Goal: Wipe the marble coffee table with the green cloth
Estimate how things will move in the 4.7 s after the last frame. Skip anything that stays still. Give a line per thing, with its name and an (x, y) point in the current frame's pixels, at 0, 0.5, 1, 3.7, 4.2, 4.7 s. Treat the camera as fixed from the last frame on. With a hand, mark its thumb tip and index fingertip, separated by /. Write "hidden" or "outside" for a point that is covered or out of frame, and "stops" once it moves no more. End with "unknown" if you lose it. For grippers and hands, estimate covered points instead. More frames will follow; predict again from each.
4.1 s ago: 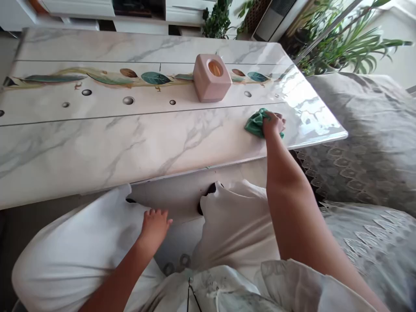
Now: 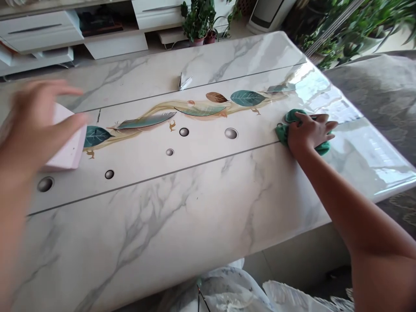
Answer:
green cloth: (298, 131) (300, 130) (155, 97) (9, 194) (175, 183) (309, 174)
pink tissue box: (60, 139) (58, 134) (58, 134) hidden hidden (115, 119)
metal nail clipper: (185, 82) (174, 78) (49, 137) hidden hidden hidden
left hand: (83, 113)/(82, 90) (174, 77)/(167, 80) (37, 142)/(44, 141) unknown
right hand: (295, 123)/(294, 113) (296, 121)/(293, 115) (146, 83)/(148, 83) outside unknown

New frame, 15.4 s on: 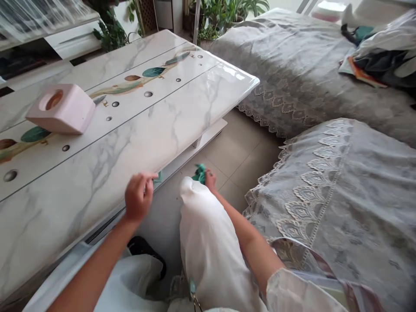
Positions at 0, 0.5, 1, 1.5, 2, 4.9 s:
green cloth: (200, 174) (146, 135) (161, 126) (159, 134) (215, 102) hidden
left hand: (150, 182)/(157, 180) (145, 160)/(145, 163) (142, 164)/(147, 162) (145, 167)/(147, 167) (242, 126)/(240, 132) unknown
right hand: (207, 165)/(201, 167) (135, 141)/(134, 138) (162, 134)/(156, 132) (164, 143)/(155, 142) (223, 102)/(216, 107) unknown

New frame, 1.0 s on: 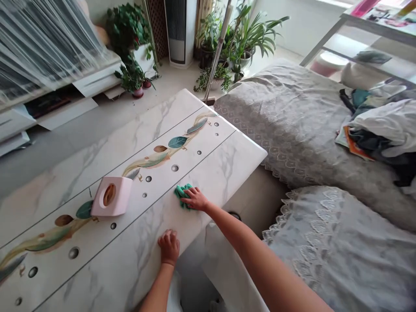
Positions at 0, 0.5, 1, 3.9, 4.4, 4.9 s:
green cloth: (185, 195) (183, 202) (230, 172) hidden (232, 186) (181, 97)
left hand: (173, 238)/(176, 234) (175, 241)/(176, 239) (255, 221)/(254, 223) unknown
right hand: (187, 206)/(181, 200) (189, 216)/(181, 211) (237, 176)/(231, 178) unknown

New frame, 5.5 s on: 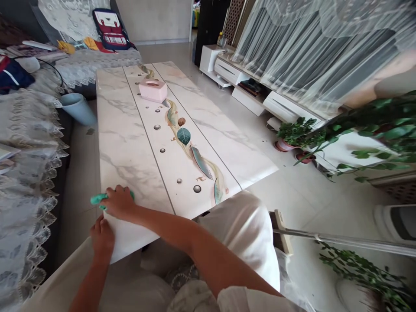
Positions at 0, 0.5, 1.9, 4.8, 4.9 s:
green cloth: (107, 200) (256, 160) (129, 215) (242, 156) (239, 157)
left hand: (101, 221)/(105, 215) (89, 227)/(100, 220) unknown
right hand: (105, 205)/(103, 203) (252, 150)/(247, 154) (119, 225)/(115, 222) (238, 150)/(242, 148) (234, 157)/(238, 152)

